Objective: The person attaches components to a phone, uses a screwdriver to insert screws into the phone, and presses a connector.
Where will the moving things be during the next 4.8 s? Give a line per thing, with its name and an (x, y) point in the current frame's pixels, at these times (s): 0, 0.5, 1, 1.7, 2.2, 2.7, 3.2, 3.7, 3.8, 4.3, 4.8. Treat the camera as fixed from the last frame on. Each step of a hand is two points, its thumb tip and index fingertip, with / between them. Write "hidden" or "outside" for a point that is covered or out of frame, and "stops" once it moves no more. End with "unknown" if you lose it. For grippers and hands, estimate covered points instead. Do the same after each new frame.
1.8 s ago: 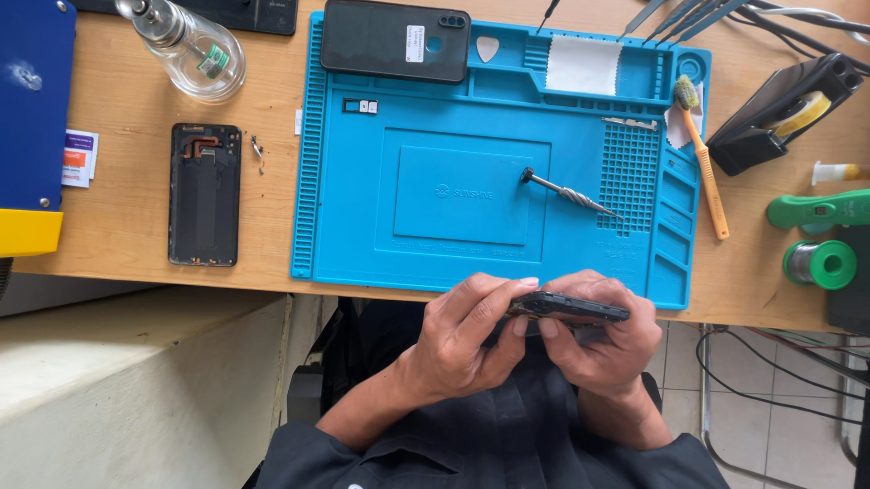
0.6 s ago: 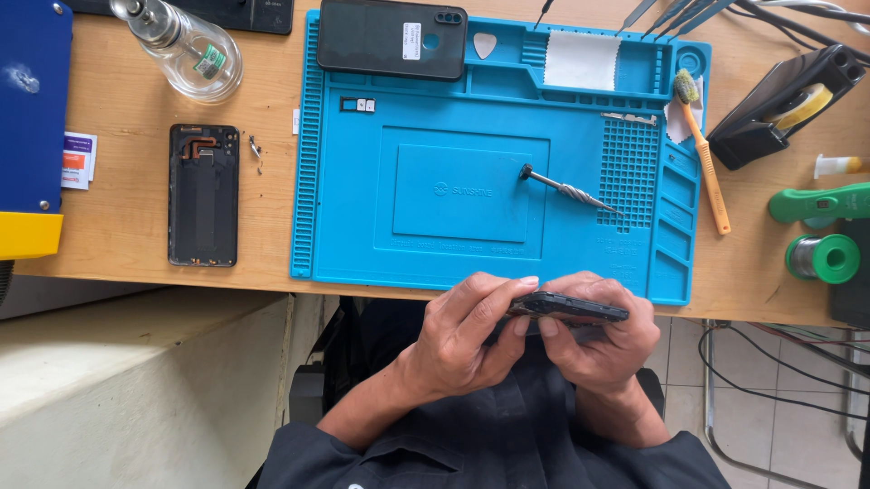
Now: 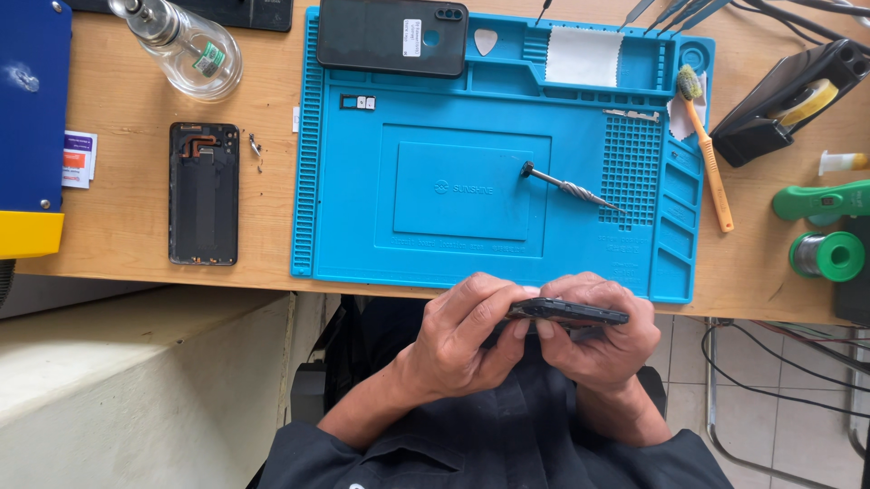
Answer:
opened smartphone with exposed battery: (564, 312) (563, 316) (545, 300) (517, 260) (517, 261) (542, 275) (546, 284) (548, 298) stops
left hand: (525, 318)/(535, 287) (523, 320)/(534, 297) (512, 306)/(518, 277) (501, 283)/(502, 242) (500, 286)/(503, 246) (515, 300)/(522, 266) (515, 305)/(524, 273) (512, 312)/(522, 288) (514, 312)/(522, 290) (514, 312)/(523, 281) (512, 312)/(527, 269)
right hand: (530, 312)/(554, 309) (531, 320)/(555, 316) (531, 317)/(584, 278) (520, 276)/(534, 258) (509, 286)/(521, 263) (529, 288)/(554, 249) (522, 295)/(556, 269) (527, 308)/(558, 289) (526, 309)/(558, 290) (522, 311)/(557, 299) (516, 314)/(554, 302)

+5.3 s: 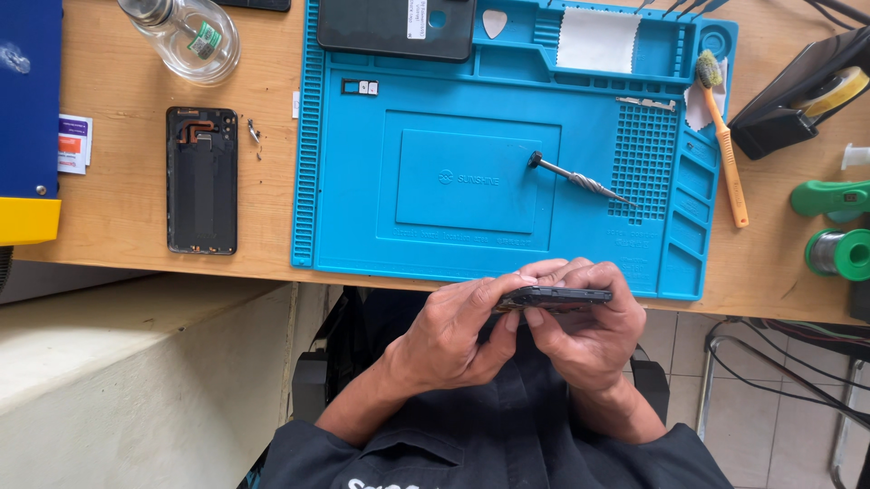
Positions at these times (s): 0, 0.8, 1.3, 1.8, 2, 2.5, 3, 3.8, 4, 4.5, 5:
opened smartphone with exposed battery: (555, 299) (554, 296) (551, 295) (549, 285) (547, 284) (545, 286) (547, 286) (551, 297) (548, 297) (548, 299) (535, 266)
left hand: (514, 313)/(529, 275) (515, 309)/(532, 269) (510, 309)/(527, 272) (515, 302)/(528, 273) (514, 300)/(527, 269) (508, 302)/(522, 269) (511, 299)/(528, 265) (513, 308)/(530, 280) (507, 306)/(522, 281) (510, 308)/(525, 285) (504, 280)/(514, 255)
right hand: (523, 307)/(558, 297) (533, 304)/(566, 297) (527, 305)/(560, 297) (522, 297)/(545, 285) (518, 294)/(541, 282) (509, 296)/(535, 288) (513, 298)/(539, 289) (517, 303)/(546, 297) (513, 303)/(540, 297) (521, 302)/(542, 294) (526, 279)/(526, 281)

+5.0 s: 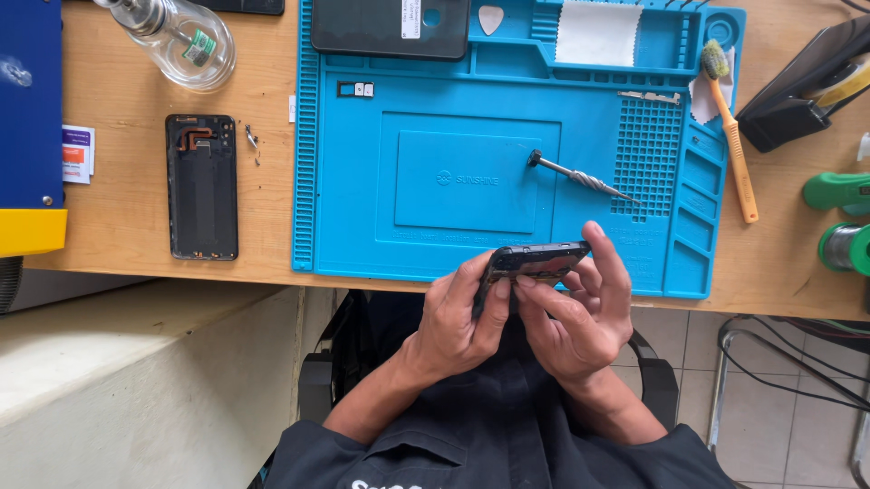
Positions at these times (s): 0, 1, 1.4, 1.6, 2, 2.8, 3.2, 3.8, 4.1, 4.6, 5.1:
opened smartphone with exposed battery: (533, 266) (539, 277) (543, 284) (540, 279) (541, 274) (545, 281) (544, 280) (500, 258) (508, 231) (522, 236) (521, 235)
left hand: (500, 281)/(511, 255) (509, 292)/(520, 268) (512, 299)/(522, 274) (507, 294)/(518, 272) (513, 297)/(520, 263) (513, 295)/(523, 266) (512, 294)/(524, 266) (471, 255)/(472, 212) (479, 254)/(461, 220) (494, 272)/(477, 195) (501, 275)/(484, 203)
right hand: (524, 279)/(524, 282) (521, 291)/(599, 252) (517, 295)/(556, 271) (512, 291)/(554, 273) (514, 286)/(555, 266) (523, 291)/(558, 269) (521, 291)/(557, 271) (515, 293)/(579, 209) (517, 278)/(547, 205) (546, 272)/(542, 230) (538, 260)/(540, 243)

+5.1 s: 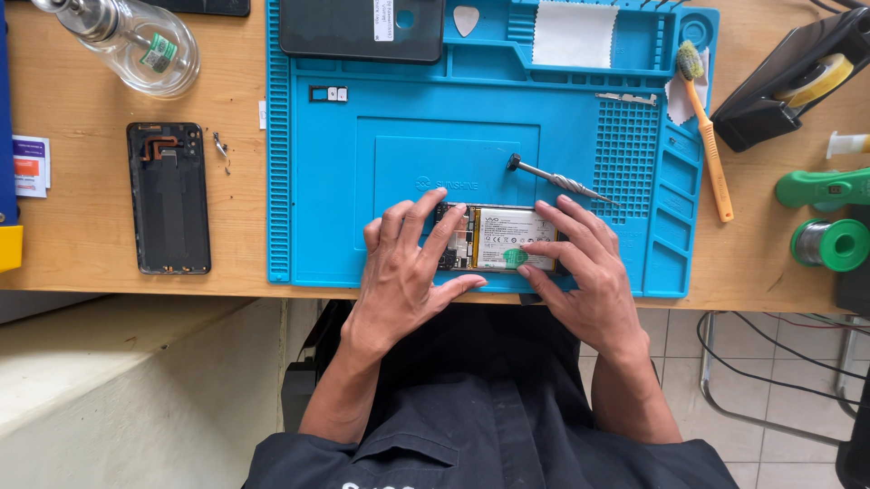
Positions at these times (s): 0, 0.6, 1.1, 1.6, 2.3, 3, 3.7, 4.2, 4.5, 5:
left hand: (483, 281)/(463, 208) (482, 276)/(468, 210) (482, 274)/(467, 211) (482, 277)/(467, 211) (481, 276)/(465, 211) (481, 275)/(465, 212) (482, 276)/(465, 213) (477, 279)/(466, 259) (490, 278)/(466, 257) (513, 296)/(466, 259)
right hand: (520, 264)/(521, 247) (518, 250)/(518, 245) (514, 250)/(517, 244) (513, 239)/(518, 246) (519, 252)/(523, 239) (517, 244)/(525, 237) (516, 228)/(533, 220) (524, 230)/(541, 221) (583, 231)/(599, 223) (565, 236)/(585, 229)

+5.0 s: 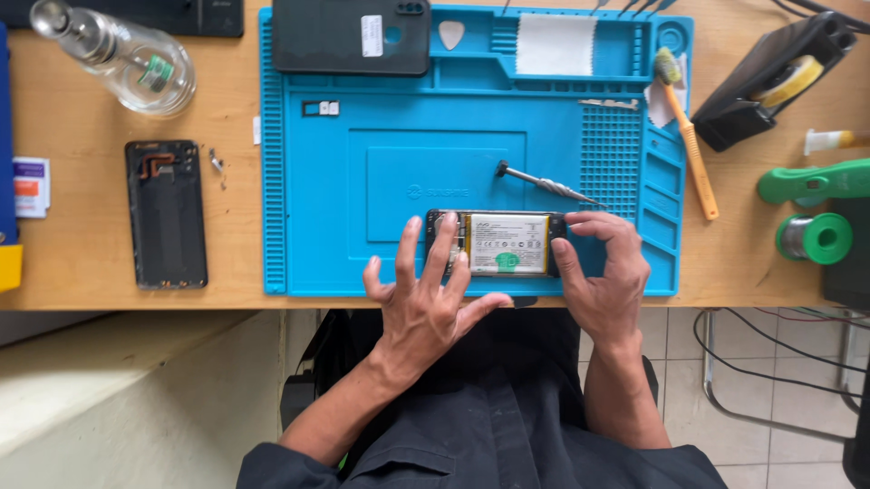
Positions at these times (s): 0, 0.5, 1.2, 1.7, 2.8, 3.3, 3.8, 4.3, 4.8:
silver precision screwdriver: (545, 183) (545, 183) (545, 183) (542, 182) (570, 179) stops
thin silver metal bracket: (609, 103) (609, 103) (609, 103) (609, 103) (609, 103) (600, 116) (478, 249) (469, 246) (461, 243)
left hand: (507, 299)/(460, 264) (498, 308)/(461, 256) (463, 284)/(435, 227) (464, 286)/(446, 235) (464, 281)/(449, 227) (464, 282)/(446, 226) (463, 301)/(447, 265) (468, 302)/(458, 273) (471, 301)/(460, 270)
right hand: (556, 238)/(574, 231) (568, 236)/(584, 231) (632, 143)/(635, 133) (538, 191)/(540, 171) (614, 116)/(616, 104) (609, 114)/(621, 111) (500, 243)/(487, 252) (466, 249)/(469, 257) (466, 243)/(457, 230)

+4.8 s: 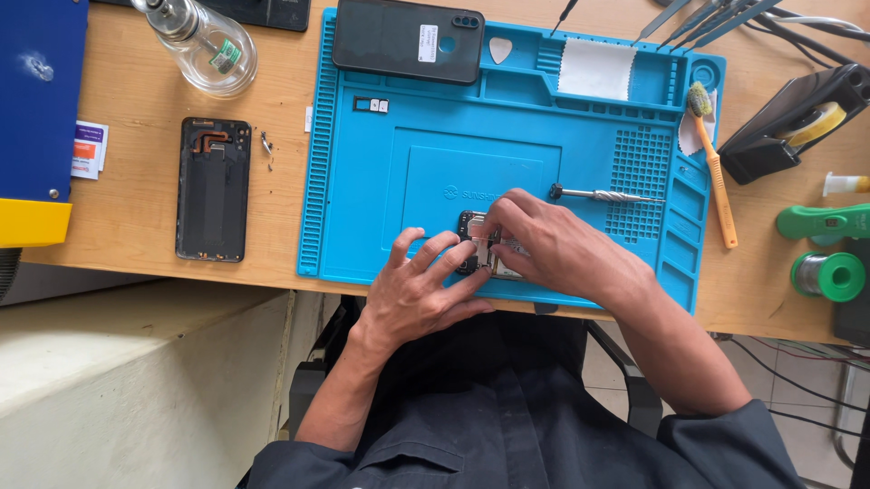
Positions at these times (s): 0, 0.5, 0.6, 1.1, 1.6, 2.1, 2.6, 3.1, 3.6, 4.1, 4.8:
right hand: (496, 248)/(489, 235) (494, 240)/(490, 224) (497, 233)/(493, 217) (497, 227)/(497, 214) (502, 219)/(505, 205) (505, 228)/(503, 215) (503, 225)/(501, 220) (501, 226)/(506, 223) (497, 220)/(506, 223) (504, 218)/(505, 215) (520, 211)/(521, 203)

